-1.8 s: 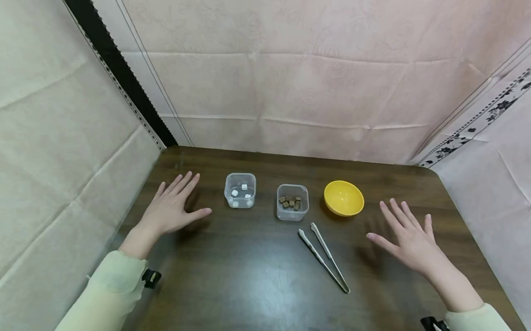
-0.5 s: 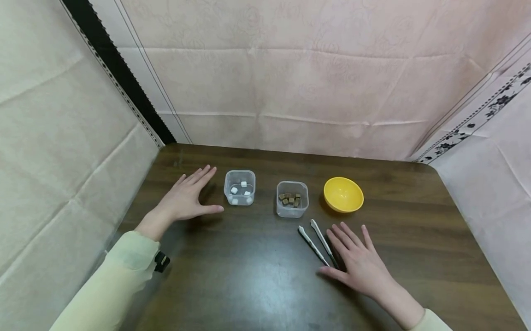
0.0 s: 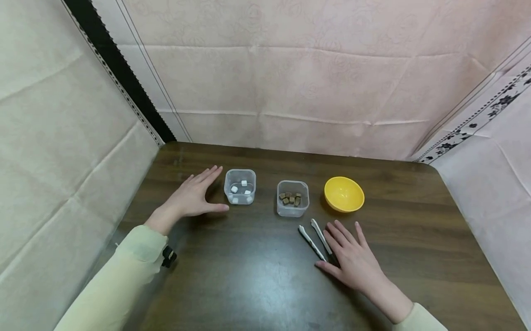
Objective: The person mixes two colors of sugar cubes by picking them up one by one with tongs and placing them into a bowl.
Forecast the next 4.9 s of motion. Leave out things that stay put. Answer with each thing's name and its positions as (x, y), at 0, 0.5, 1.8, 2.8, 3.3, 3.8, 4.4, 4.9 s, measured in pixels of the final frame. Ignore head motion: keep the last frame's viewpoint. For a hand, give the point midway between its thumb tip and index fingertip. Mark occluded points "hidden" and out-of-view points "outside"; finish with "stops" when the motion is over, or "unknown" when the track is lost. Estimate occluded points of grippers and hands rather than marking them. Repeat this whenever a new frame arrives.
white-tipped metal tongs: (321, 249) (322, 248) (322, 242) (321, 236) (322, 227) (324, 220) (330, 221) (333, 217)
right hand: (318, 247) (320, 245) (318, 242) (317, 240) (317, 232) (318, 227) (323, 227) (324, 223)

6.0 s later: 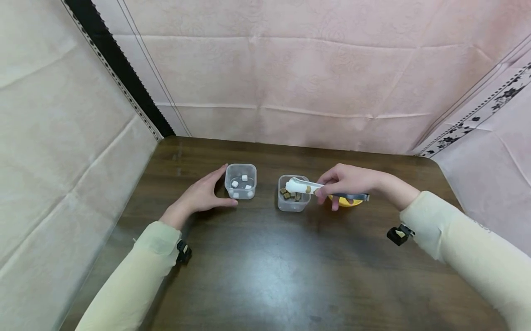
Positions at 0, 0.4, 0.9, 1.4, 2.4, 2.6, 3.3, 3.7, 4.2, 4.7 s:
white-tipped metal tongs: (323, 190) (315, 180) (302, 175) (294, 173) (267, 166) (262, 166) (248, 172) (244, 174) stops
right hand: (316, 196) (307, 187) (296, 183) (287, 181) (271, 171) (267, 172) (255, 172) (251, 174) (246, 173) (244, 172)

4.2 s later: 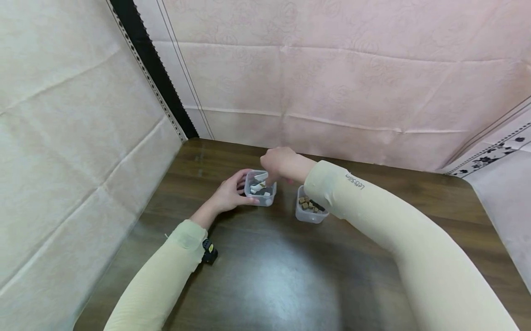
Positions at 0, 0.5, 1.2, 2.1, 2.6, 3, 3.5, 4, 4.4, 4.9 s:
white-tipped metal tongs: (264, 180) (262, 182) (259, 184) (261, 182) (274, 176) (287, 172) (313, 170) (332, 171) (353, 173) (378, 178)
right hand: (267, 178) (265, 178) (263, 180) (266, 179) (278, 177) (292, 177) (318, 175) (336, 178) (354, 181) (375, 188)

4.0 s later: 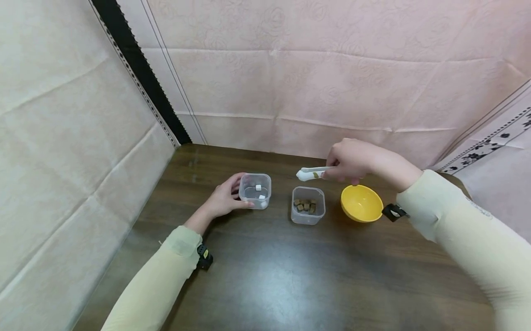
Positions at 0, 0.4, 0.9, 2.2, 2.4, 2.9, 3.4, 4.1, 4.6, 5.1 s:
white-tipped metal tongs: (324, 172) (345, 174) (370, 178) (372, 198) (371, 199) (368, 198) (374, 195) (366, 183) (333, 182) (307, 181)
right hand: (328, 179) (346, 182) (367, 188) (371, 204) (370, 204) (368, 204) (373, 202) (363, 191) (333, 191) (310, 187)

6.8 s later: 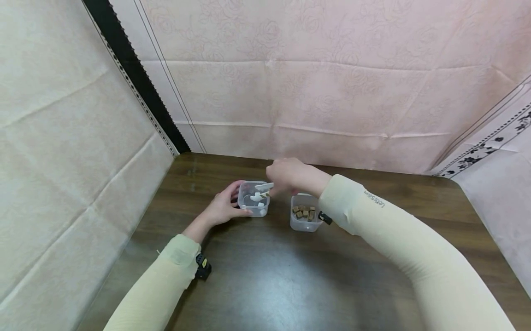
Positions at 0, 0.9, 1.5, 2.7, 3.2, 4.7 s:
white-tipped metal tongs: (268, 188) (259, 195) (256, 197) (258, 197) (256, 196) (280, 182)
right hand: (274, 189) (264, 192) (259, 191) (259, 190) (260, 191) (284, 186)

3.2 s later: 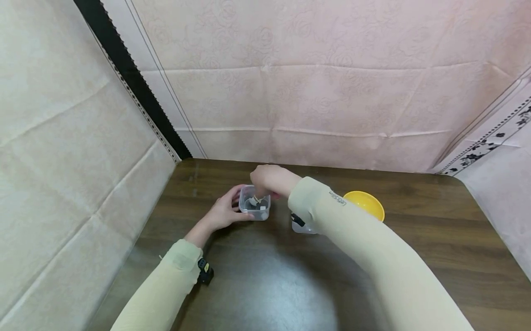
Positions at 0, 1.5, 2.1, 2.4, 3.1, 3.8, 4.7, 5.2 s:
white-tipped metal tongs: (256, 199) (278, 184) (304, 180) (321, 181) (368, 187) (386, 197) (375, 206) (376, 208)
right hand: (260, 194) (283, 189) (309, 185) (323, 185) (368, 193) (386, 202) (374, 210) (374, 211)

